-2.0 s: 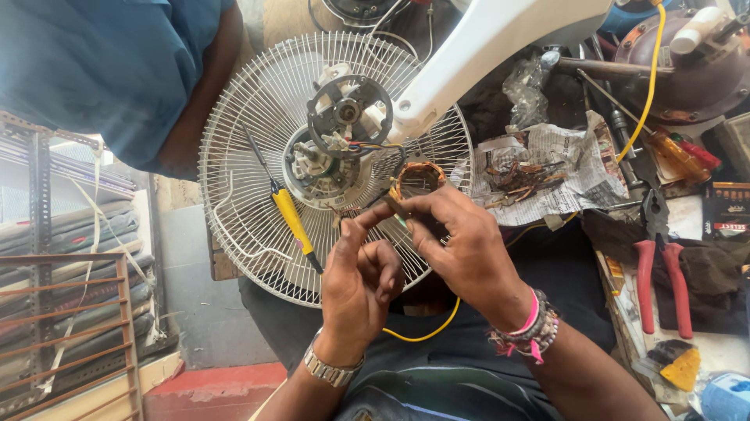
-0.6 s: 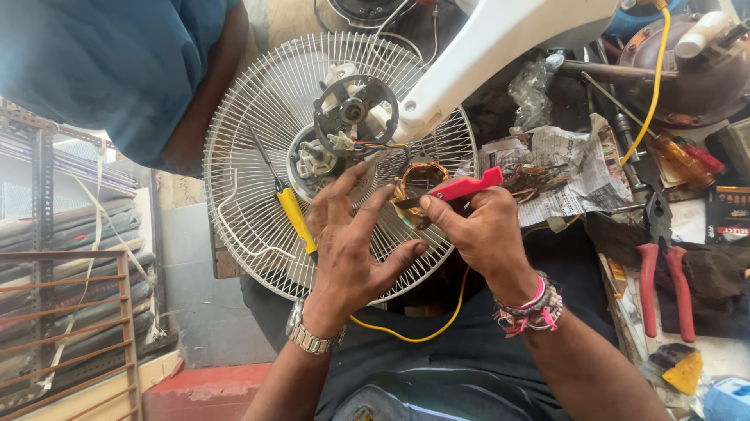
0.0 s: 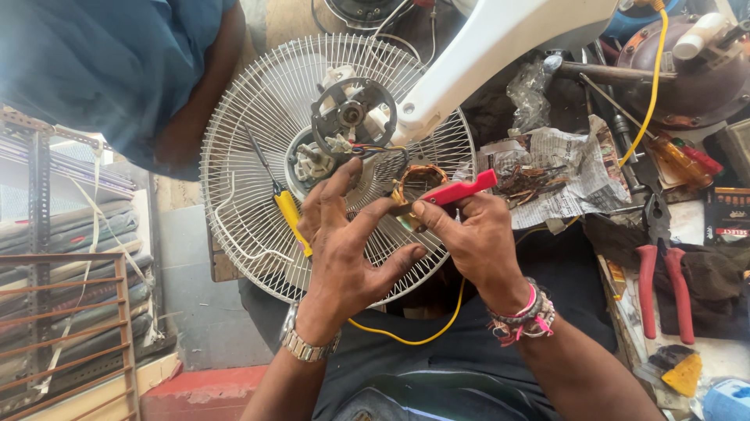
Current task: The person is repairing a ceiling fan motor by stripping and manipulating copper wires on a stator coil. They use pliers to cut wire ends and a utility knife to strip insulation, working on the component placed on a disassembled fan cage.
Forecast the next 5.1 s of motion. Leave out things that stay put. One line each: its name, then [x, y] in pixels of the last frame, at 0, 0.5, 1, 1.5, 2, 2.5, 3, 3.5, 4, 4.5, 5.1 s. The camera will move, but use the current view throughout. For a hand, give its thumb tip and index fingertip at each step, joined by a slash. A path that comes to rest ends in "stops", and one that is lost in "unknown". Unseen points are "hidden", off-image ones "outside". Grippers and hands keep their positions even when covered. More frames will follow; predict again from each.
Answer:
utility knife with a pink-red handle: [449, 192] [453, 185] [452, 195] [484, 284] [480, 268] [493, 261] [465, 252] [431, 266] stops
left hand: [425, 253]/[395, 206] [429, 247]/[398, 197] [424, 259]/[394, 208] [423, 292]/[423, 278] [426, 254]/[423, 222] [414, 216]/[406, 215] [419, 219]/[415, 211] [409, 247]/[406, 205] [415, 263]/[414, 211] stops
right hand: [419, 208]/[416, 202] [423, 199]/[424, 195] [422, 212]/[421, 206] [459, 318]/[450, 282] [478, 282]/[467, 280] [489, 269]/[479, 263] [458, 238]/[451, 239] [428, 240]/[417, 243] [422, 240]/[414, 241] [424, 239]/[409, 237] [426, 240]/[417, 243]

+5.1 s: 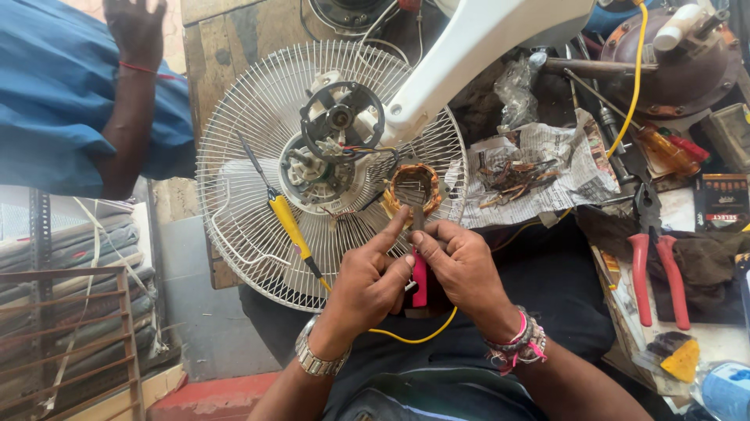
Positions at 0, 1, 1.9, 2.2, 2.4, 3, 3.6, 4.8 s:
left hand: [410, 261]/[406, 210] [408, 219]/[389, 210] [411, 219]/[390, 215] [415, 221]/[395, 214] [414, 219]/[395, 216] [413, 212]/[397, 215] [410, 211]/[394, 222] [382, 251]/[406, 216]
right hand: [418, 237]/[410, 241] [432, 192]/[415, 187] [433, 196]/[419, 194] [434, 197]/[421, 192] [432, 199]/[422, 197] [432, 197]/[420, 195] [436, 193]/[426, 184] [418, 234]/[412, 229]

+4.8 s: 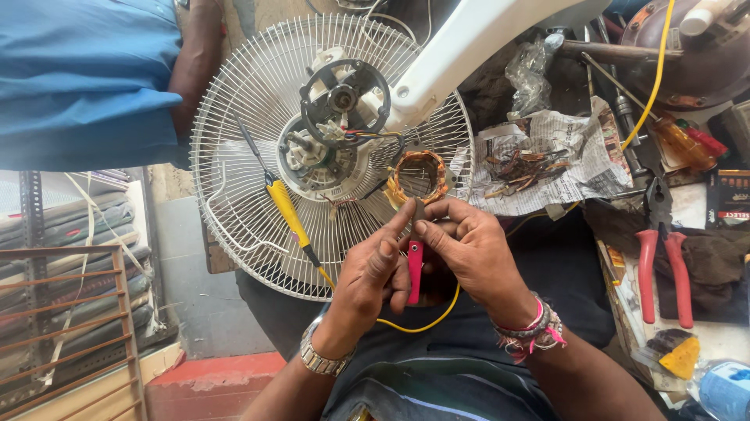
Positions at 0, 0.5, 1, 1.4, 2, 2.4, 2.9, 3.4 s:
utility knife with a pink-red handle: [415, 255] [475, 254] [499, 275] [503, 276] [577, 255] [723, 212] [705, 242] [705, 242]
left hand: [386, 244]/[410, 206] [397, 239]/[378, 212] [409, 221]/[396, 208] [409, 215]/[401, 208] [405, 216]/[400, 211] [432, 265]/[424, 266] [480, 314]/[455, 314] [495, 286]/[493, 273]
right hand: [422, 226]/[416, 220] [490, 226]/[488, 216] [511, 249]/[510, 243] [509, 252]/[508, 246] [586, 227]/[590, 221] [705, 216]/[718, 207] [526, 149]/[512, 145] [555, 136]/[555, 126]

